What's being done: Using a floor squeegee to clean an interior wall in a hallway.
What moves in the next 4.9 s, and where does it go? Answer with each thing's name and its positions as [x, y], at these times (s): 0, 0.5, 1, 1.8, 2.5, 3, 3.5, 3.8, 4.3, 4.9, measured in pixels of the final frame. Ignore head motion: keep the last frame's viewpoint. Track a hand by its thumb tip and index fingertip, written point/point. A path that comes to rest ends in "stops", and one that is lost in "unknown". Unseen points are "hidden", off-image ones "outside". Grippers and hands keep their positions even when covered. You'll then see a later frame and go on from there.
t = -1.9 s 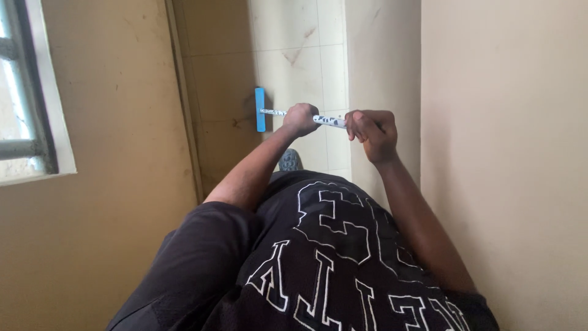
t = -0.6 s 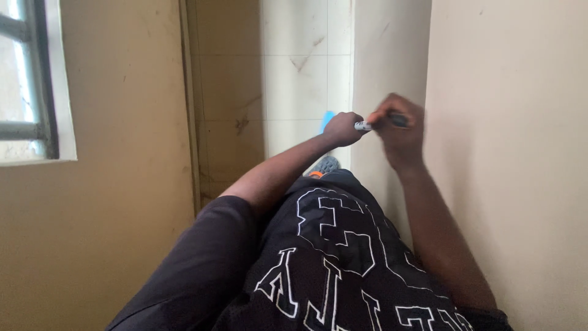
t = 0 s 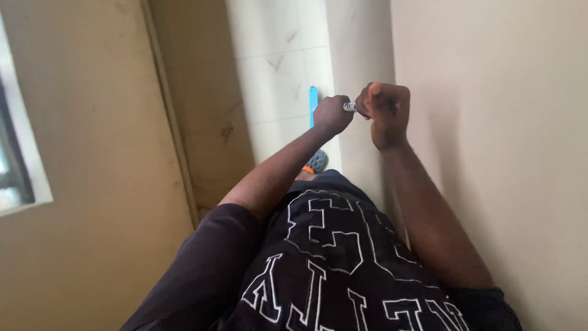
blue-headed floor broom with patterned white handle: [338, 108] [331, 107] [361, 100] [367, 88] [345, 56] [304, 52] [315, 37] [283, 46] [309, 29] [282, 48]
left hand: [350, 111]/[348, 112] [337, 112]/[332, 114] [365, 110]/[360, 111] [373, 93]/[367, 95] [362, 69]/[358, 70] [323, 64]/[323, 65] [333, 54]/[328, 58] [298, 63]/[300, 64] [335, 40]/[329, 51] [298, 61]/[297, 64]
right hand: [373, 91]/[374, 115] [372, 81]/[373, 106] [389, 85]/[380, 94] [437, 52]/[434, 84] outside/[427, 42] [346, 1]/[356, 30] [310, 4]/[314, 23] [308, 11]/[312, 34] outside/[340, 6] outside/[341, 22]

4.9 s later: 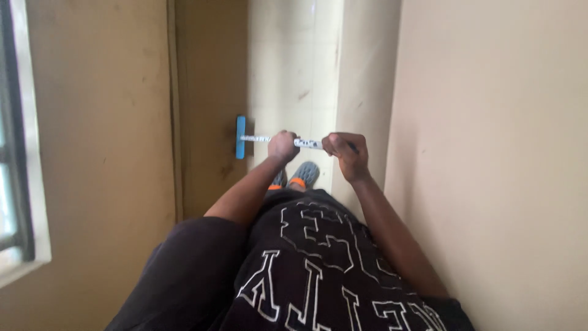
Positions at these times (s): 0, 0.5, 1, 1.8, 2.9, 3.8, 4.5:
blue-headed floor broom with patterned white handle: [285, 142] [352, 115] [352, 112] [337, 77] [331, 70] [317, 71] [333, 68]
left hand: [299, 140]/[298, 141] [352, 125]/[344, 125] [356, 113]/[353, 114] [355, 92]/[346, 95] [337, 90]/[331, 92] [329, 84]/[324, 85] [342, 89]/[335, 92]
right hand: [335, 134]/[338, 154] [359, 109]/[360, 126] [415, 93]/[415, 121] [410, 49]/[406, 80] [316, 52]/[322, 66] [322, 50]/[321, 64] [324, 47]/[326, 53]

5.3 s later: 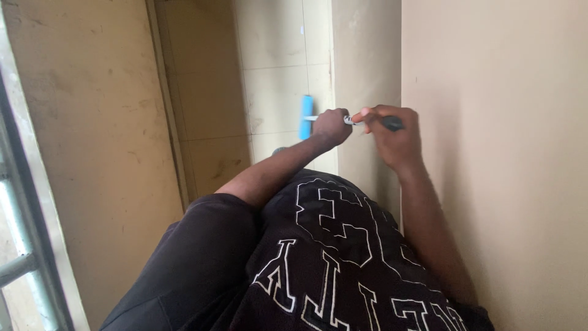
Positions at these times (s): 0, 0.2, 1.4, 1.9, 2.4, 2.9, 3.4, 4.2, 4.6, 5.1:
blue-headed floor broom with patterned white handle: [337, 120] [332, 115] [303, 104] [346, 90] [329, 80] [338, 89] [312, 91] [349, 62] [371, 78] [369, 69]
left hand: [346, 123]/[345, 122] [341, 123]/[339, 120] [310, 109]/[310, 107] [354, 95]/[348, 95] [335, 86]/[334, 87] [342, 94]/[338, 93] [318, 96]/[318, 95] [346, 72]/[349, 72] [361, 92]/[356, 93] [377, 93]/[359, 94]
right hand: [362, 110]/[355, 117] [332, 118]/[326, 117] [335, 93]/[328, 101] [364, 79]/[364, 85] [380, 65]/[370, 72] [355, 68]/[357, 79] [365, 66]/[357, 77] [387, 38]/[387, 58] [418, 19]/[406, 39] [411, 6]/[401, 31]

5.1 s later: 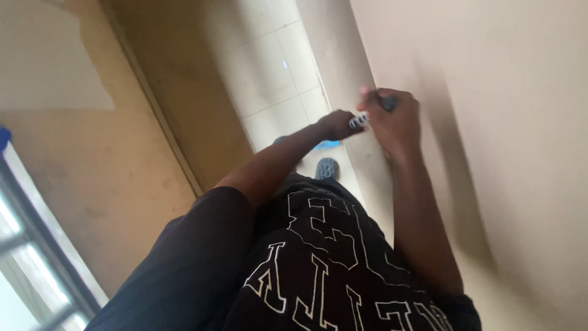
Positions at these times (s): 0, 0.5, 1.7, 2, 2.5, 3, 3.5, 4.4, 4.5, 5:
blue-headed floor broom with patterned white handle: [349, 125] [326, 111] [316, 112] [317, 111] [292, 98] [291, 95] [298, 102] [278, 103] [283, 97] [272, 101]
left hand: [367, 132]/[351, 133] [341, 110]/[334, 107] [329, 110]/[326, 102] [330, 101]/[328, 103] [317, 88]/[314, 81] [314, 91]/[313, 96] [308, 98]/[304, 101] [297, 102]/[295, 104] [303, 100]/[297, 101] [290, 103]/[282, 98]
right hand: [363, 87]/[362, 106] [332, 89]/[332, 105] [299, 88]/[311, 104] [296, 73]/[307, 90] [253, 75]/[278, 91] [261, 87]/[278, 103] [273, 92]/[291, 103] [288, 92]/[293, 104] [284, 92]/[292, 104] [264, 93]/[271, 96]

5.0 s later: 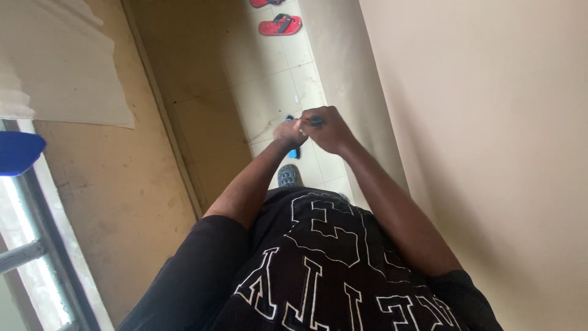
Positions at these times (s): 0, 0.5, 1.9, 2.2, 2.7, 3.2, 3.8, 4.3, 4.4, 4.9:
blue-headed floor broom with patterned white handle: [298, 131] [316, 122] [303, 108] [297, 112] [276, 124] [269, 126] [278, 130] [270, 139] [263, 140] [313, 135]
left hand: [309, 134]/[301, 129] [328, 121]/[321, 118] [313, 109]/[305, 110] [304, 118]/[299, 112] [280, 124]/[275, 121] [289, 127]/[284, 126] [287, 130]/[282, 128] [275, 140]/[265, 135] [272, 134]/[263, 133] [318, 134]/[312, 129]
right hand: [300, 125]/[304, 128] [309, 109]/[320, 111] [305, 92]/[304, 98] [267, 118]/[270, 116] [269, 109]/[276, 118] [257, 121]/[271, 130] [275, 114]/[277, 123] [259, 127]/[273, 136] [260, 129]/[269, 136] [313, 117]/[324, 132]

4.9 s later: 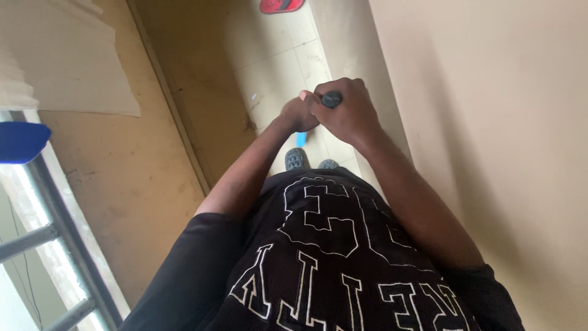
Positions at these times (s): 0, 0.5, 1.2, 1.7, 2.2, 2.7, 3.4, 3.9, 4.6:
blue-headed floor broom with patterned white handle: [311, 114] [355, 113] [371, 123] [347, 69] [312, 35] [312, 30] [313, 25] [318, 19] [305, 23]
left hand: [319, 114]/[313, 109] [355, 122]/[354, 118] [372, 136]/[368, 132] [356, 90]/[348, 89] [328, 41]/[326, 40] [326, 40]/[322, 41] [324, 55]/[324, 49] [330, 43]/[328, 32] [320, 49]/[319, 41]
right hand: [304, 93]/[318, 109] [378, 106]/[376, 120] [387, 76]/[383, 101] [365, 16]/[355, 34] outside/[319, 13] outside [294, 1]/[295, 6] outside [287, 1]/[296, 6]

